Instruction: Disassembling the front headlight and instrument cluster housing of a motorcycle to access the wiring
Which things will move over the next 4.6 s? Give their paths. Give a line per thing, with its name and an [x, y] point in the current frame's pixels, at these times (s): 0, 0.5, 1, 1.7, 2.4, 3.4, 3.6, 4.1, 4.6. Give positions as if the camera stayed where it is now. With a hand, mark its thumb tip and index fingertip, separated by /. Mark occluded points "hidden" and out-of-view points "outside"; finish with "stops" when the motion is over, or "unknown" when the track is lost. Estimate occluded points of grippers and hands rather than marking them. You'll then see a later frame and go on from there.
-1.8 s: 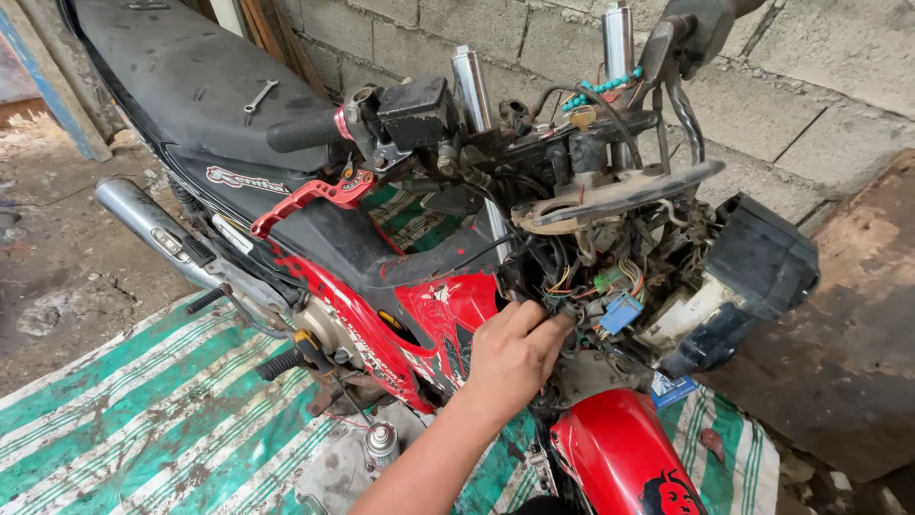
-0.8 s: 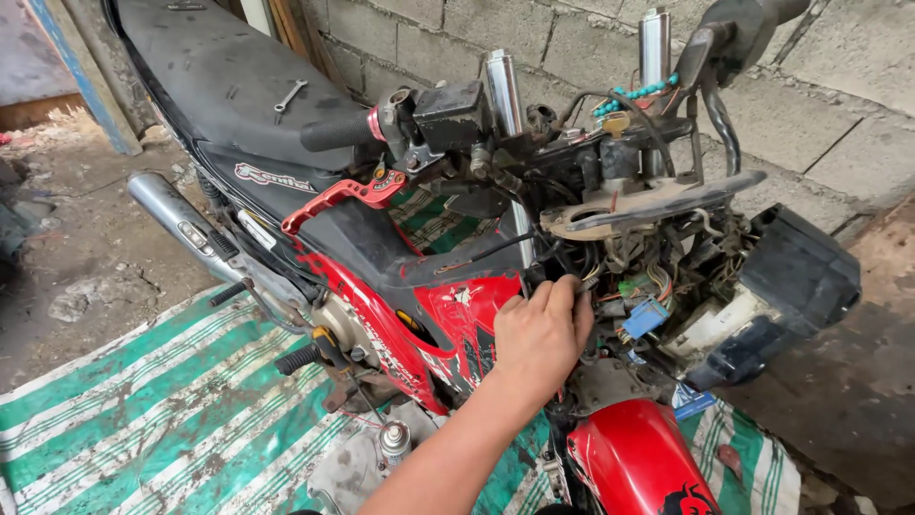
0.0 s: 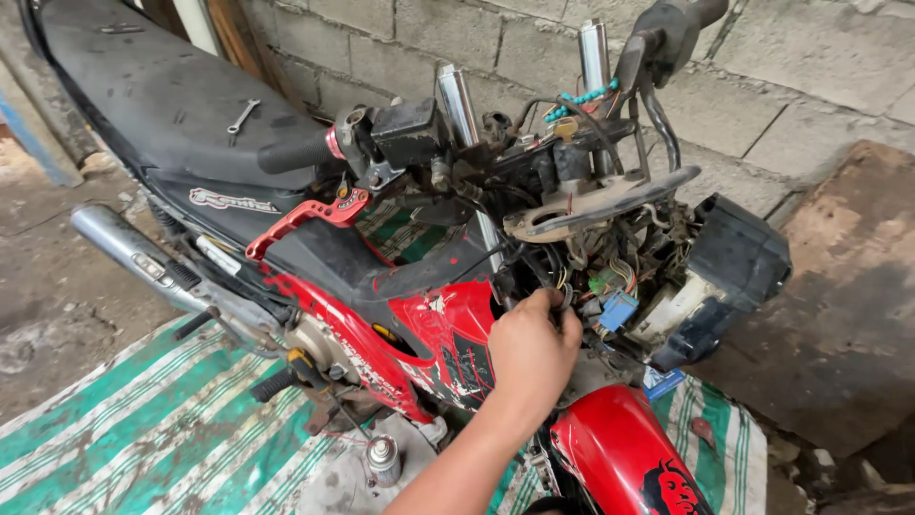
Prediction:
wiring harness with blue connector: [600, 292] [590, 281] [611, 299] [617, 298] stops
black headlight housing: [726, 275] [726, 275] [731, 260] [739, 256] [749, 252] [742, 253] [743, 252] [749, 259] [752, 254]
left hand: [566, 319]/[558, 309] [568, 309]/[562, 293] [568, 310]/[557, 299] [568, 312]/[561, 296] [571, 319]/[564, 304] [584, 312]/[592, 279] [595, 307]/[593, 288] [589, 296]/[583, 293] [590, 287]/[583, 279]

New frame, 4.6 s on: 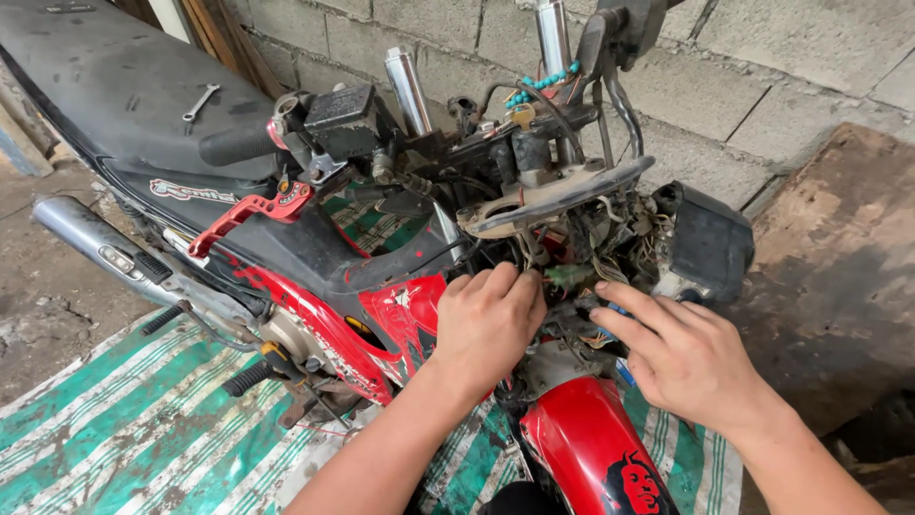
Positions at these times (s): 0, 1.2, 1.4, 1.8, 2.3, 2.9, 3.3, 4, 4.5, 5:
green wire connector: [568, 276] [576, 287] [577, 286] [575, 282] [574, 294] [584, 284] [587, 285] [582, 288] [576, 288] [567, 288]
wiring harness with blue connector: [572, 293] [588, 301] [589, 303] [590, 307] [586, 310] [592, 297] [596, 291] [599, 299] [586, 299] [562, 302]
left hand: [537, 285]/[530, 277] [563, 311]/[551, 291] [563, 310]/[552, 294] [565, 302]/[558, 276] [566, 316]/[565, 300] [571, 323]/[578, 287] [578, 343]/[581, 282] [587, 365]/[579, 277] [577, 378]/[572, 299] [488, 402]/[489, 372]
right hand: [638, 345]/[604, 309] [634, 336]/[606, 306] [634, 334]/[606, 305] [636, 332]/[602, 310] [640, 333]/[601, 313] [636, 344]/[611, 309] [624, 345]/[611, 307] [623, 341]/[621, 304] [610, 345]/[602, 308] [605, 337]/[596, 305]

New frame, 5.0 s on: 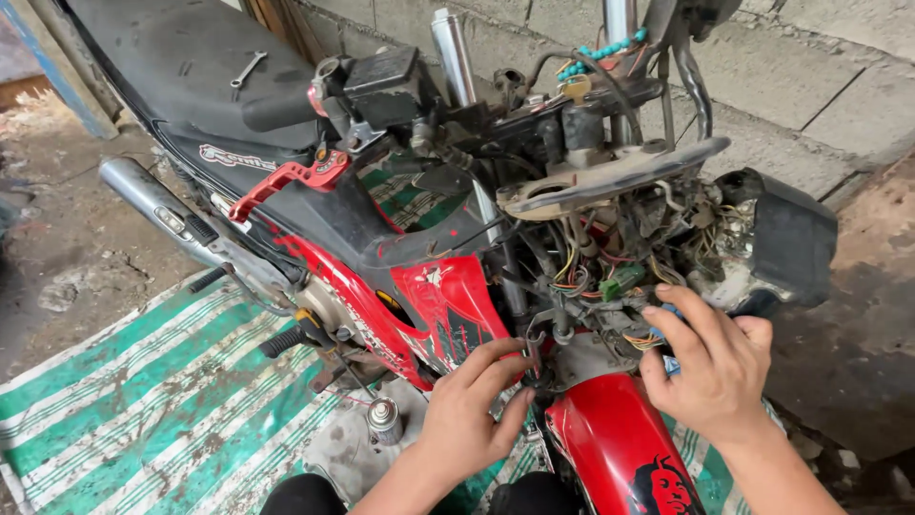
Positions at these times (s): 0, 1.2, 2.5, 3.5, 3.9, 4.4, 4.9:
green wire connector: [620, 282] [622, 280] [601, 280] [599, 276] [601, 277] [599, 279] [606, 283]
wiring harness with blue connector: [615, 298] [633, 311] [603, 318] [593, 311] [596, 309] [593, 317] [593, 322]
left hand: [525, 396]/[529, 365] [603, 297]/[605, 255] [588, 311]/[587, 270] [590, 290]/[582, 268] [594, 292]/[595, 269] [587, 291]/[594, 270] [589, 301]/[596, 274]
right hand: [658, 339]/[653, 303] [655, 345]/[643, 307] [631, 305]/[619, 257] [598, 286]/[622, 266] [604, 283]/[622, 271] [609, 279]/[623, 278] [612, 293]/[620, 274]

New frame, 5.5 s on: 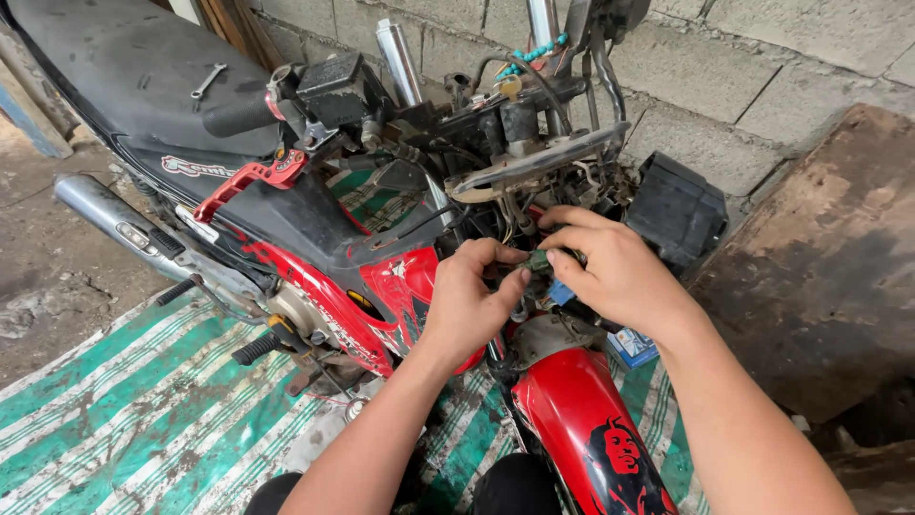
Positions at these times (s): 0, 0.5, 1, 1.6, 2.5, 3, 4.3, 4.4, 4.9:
green wire connector: [538, 262] [538, 261] [534, 263] [540, 259] [536, 258] [536, 258] [485, 265] [493, 271] [529, 300]
wiring harness with blue connector: [545, 289] [538, 292] [537, 291] [539, 289] [542, 287] [543, 287] [542, 259] [542, 259] [553, 269]
left hand: [522, 278]/[521, 262] [518, 277]/[519, 262] [515, 273]/[518, 250] [520, 265]/[530, 254] [526, 266]/[528, 251] [527, 265]/[522, 258] [481, 283]/[494, 256] [473, 276]/[488, 261] [527, 308]/[526, 293]
right hand: [556, 253]/[541, 248] [537, 266]/[538, 254] [549, 265]/[539, 254] [554, 256]/[543, 253] [556, 248]/[547, 255] [559, 250]/[550, 258] [573, 262]/[555, 255] [578, 264]/[555, 257] [589, 265]/[566, 260]

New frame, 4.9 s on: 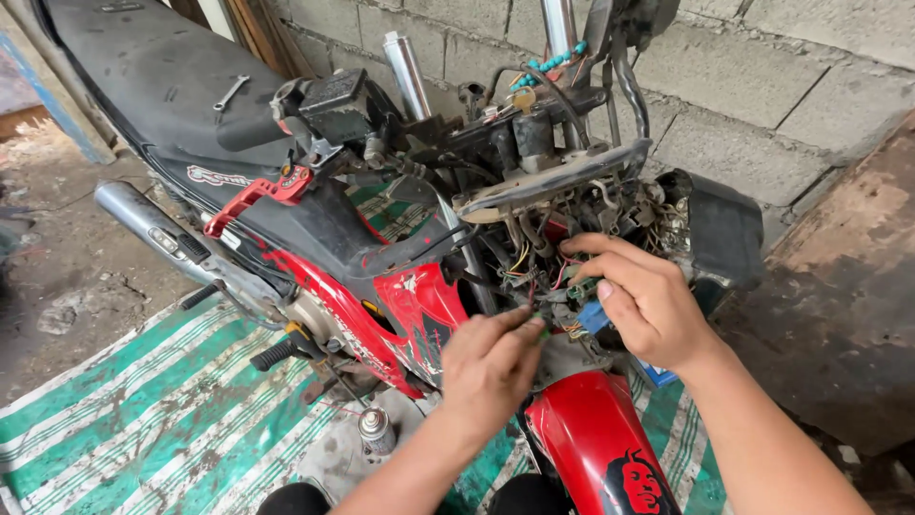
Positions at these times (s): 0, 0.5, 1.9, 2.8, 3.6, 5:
green wire connector: [539, 328] hidden [529, 303] [522, 294] hidden hidden
left hand: [537, 336]/[535, 320] [526, 310]/[521, 300] [517, 334]/[515, 278] [524, 324]/[513, 285] [526, 317]/[514, 271] [516, 271]/[524, 265]

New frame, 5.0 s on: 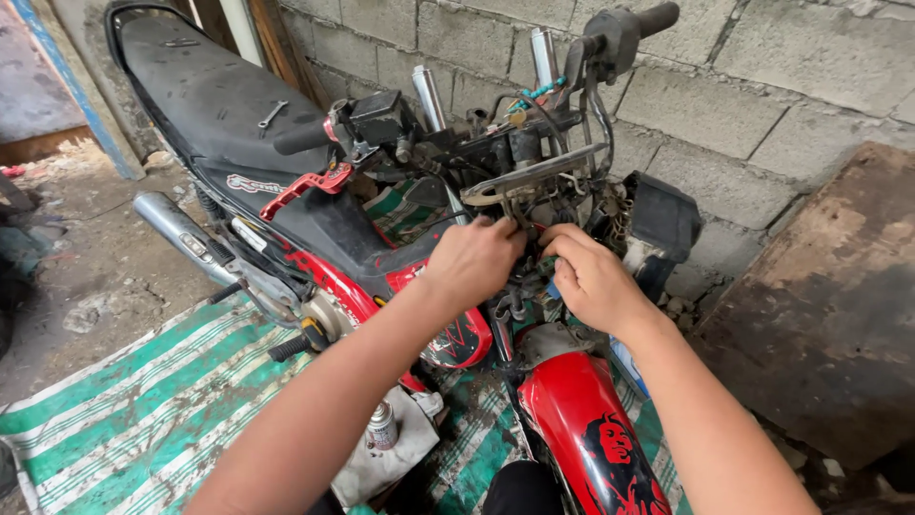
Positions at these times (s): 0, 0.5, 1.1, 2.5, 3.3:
green wire connector: hidden hidden [498, 250] [466, 243] [474, 252]
wiring harness with blue connector: [536, 275] [538, 273] [527, 274] [531, 259] [521, 258]
left hand: [505, 248]/[512, 245] [516, 252]/[495, 254] [500, 241]/[500, 238] [449, 234]/[467, 243] [460, 251]/[479, 260]
right hand: [562, 255]/[544, 259] [569, 258]/[547, 262] [560, 260]/[542, 262] [554, 254]/[546, 205] [559, 258]/[563, 196]

